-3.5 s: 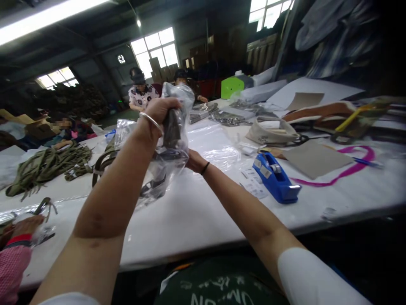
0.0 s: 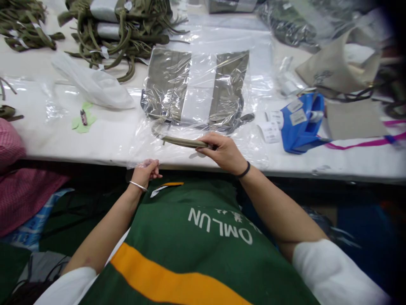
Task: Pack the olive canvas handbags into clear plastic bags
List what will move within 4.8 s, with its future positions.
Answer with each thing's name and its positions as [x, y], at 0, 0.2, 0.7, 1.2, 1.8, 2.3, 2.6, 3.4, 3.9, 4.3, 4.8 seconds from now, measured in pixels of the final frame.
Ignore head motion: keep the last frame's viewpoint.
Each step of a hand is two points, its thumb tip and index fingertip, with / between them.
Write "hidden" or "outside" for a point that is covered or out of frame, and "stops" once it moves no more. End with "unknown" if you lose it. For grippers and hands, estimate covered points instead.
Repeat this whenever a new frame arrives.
left hand: [158, 161]/[156, 167] [159, 169]/[155, 174] [152, 178]/[150, 186] [200, 135]/[206, 126] [208, 128]/[215, 118] [202, 171]/[217, 166] [197, 178]/[208, 176] [149, 153]/[149, 143] [197, 118]/[196, 118] [195, 125]/[193, 123] [193, 130]/[190, 132]
right hand: [199, 147]/[196, 142] [204, 143]/[197, 136] [204, 170]/[200, 158] [274, 162]/[279, 158] [265, 164]/[256, 164] [280, 136]/[266, 147] [206, 114]/[200, 126] [159, 140]/[172, 121] unknown

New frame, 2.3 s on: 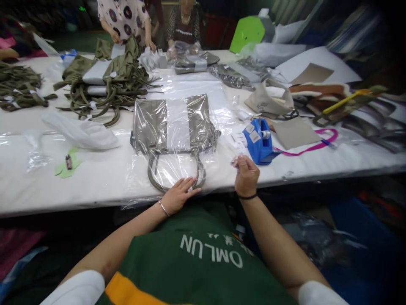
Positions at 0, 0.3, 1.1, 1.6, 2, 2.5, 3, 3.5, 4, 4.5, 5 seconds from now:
left hand: [188, 195]/[201, 188] [184, 203]/[195, 199] [133, 187]/[133, 178] [175, 148]/[175, 148] [175, 153]/[173, 153] [174, 158]/[172, 160] [176, 154]/[168, 159] [179, 155]/[169, 160] stops
right hand: [237, 156]/[232, 165] [182, 145]/[179, 154] [144, 172]/[154, 153] unknown

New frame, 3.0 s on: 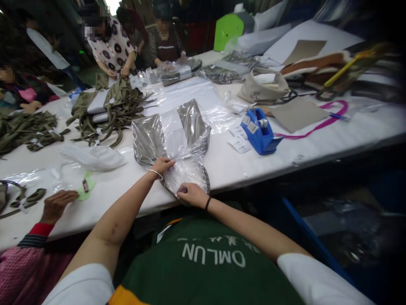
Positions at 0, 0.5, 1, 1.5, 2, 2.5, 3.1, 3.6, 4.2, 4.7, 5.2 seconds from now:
left hand: [177, 163]/[171, 169] [181, 163]/[172, 170] [179, 164]/[173, 171] [179, 164]/[175, 171] [179, 164]/[174, 172] [179, 164]/[173, 171] [178, 164]/[176, 172] [179, 166]/[177, 170] [181, 166]/[178, 171] [181, 166]/[178, 171] [170, 168]/[166, 174]
right hand: [180, 194]/[180, 195] [188, 176]/[188, 185] [294, 140]/[288, 141] [280, 132]/[273, 135] [291, 138]/[286, 140] [288, 148]/[298, 139] [185, 171]/[184, 155] [194, 166]/[197, 149] [184, 165]/[190, 159] [193, 158]/[199, 158] [183, 176]/[186, 181]

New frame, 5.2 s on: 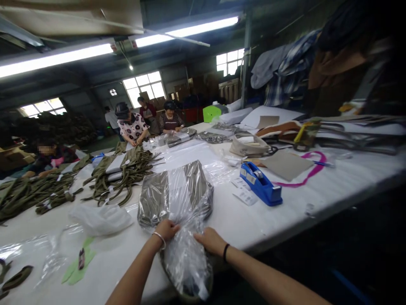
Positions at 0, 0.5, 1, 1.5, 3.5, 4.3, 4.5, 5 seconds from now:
olive canvas handbag in clear plastic bag: [176, 197] [169, 211] [167, 208] [172, 215] hidden hidden [184, 218] [180, 223]
left hand: [178, 227]/[174, 235] [158, 242]/[159, 226] [200, 198]/[199, 184] [203, 219]/[211, 206] unknown
right hand: [193, 237]/[196, 244] [201, 225]/[199, 238] [221, 201]/[219, 199] [210, 207]/[209, 209] unknown

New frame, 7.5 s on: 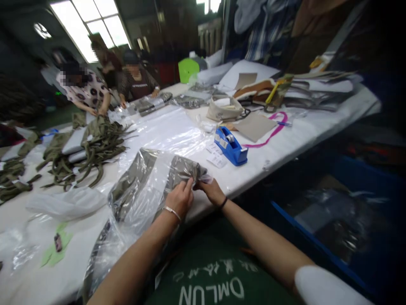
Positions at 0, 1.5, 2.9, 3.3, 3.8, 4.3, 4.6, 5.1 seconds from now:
olive canvas handbag in clear plastic bag: [155, 188] [176, 180] [137, 204] [134, 206] [136, 209] [135, 208] [153, 186] [156, 180]
left hand: [189, 190]/[192, 178] [200, 220]/[207, 212] [171, 222]/[170, 212] [175, 199]/[172, 184] [187, 224]/[178, 208] [186, 227]/[185, 211] [196, 215]/[197, 196] [188, 209]/[191, 197]
right hand: [193, 181]/[194, 182] [200, 167]/[201, 165] [186, 196]/[186, 196] [182, 199]/[185, 197] [175, 208]/[180, 209] [182, 200]/[185, 204] [194, 187]/[198, 191] [193, 207]/[193, 200]

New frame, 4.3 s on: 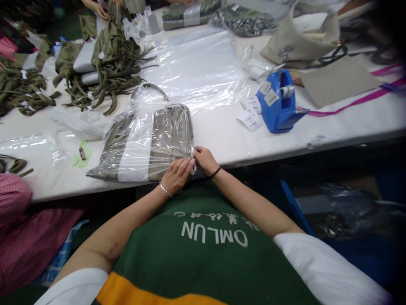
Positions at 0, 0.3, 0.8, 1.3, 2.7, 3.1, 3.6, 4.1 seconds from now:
olive canvas handbag in clear plastic bag: [145, 144] [166, 128] [171, 121] [169, 121] [166, 123] [163, 125] [165, 122] [168, 120]
left hand: [191, 175]/[194, 161] [205, 167]/[212, 150] [197, 160]/[205, 149] [199, 166]/[206, 157] [203, 168]/[211, 160] [203, 169]/[210, 160] [204, 161]/[211, 151] [208, 125]/[212, 112]
right hand: [193, 151]/[195, 156] [212, 140]/[215, 147] [204, 160]/[206, 154] [207, 151]/[208, 155] [309, 116]/[304, 119] [219, 150]/[225, 154] [219, 152]/[217, 149] [216, 117]/[205, 120]

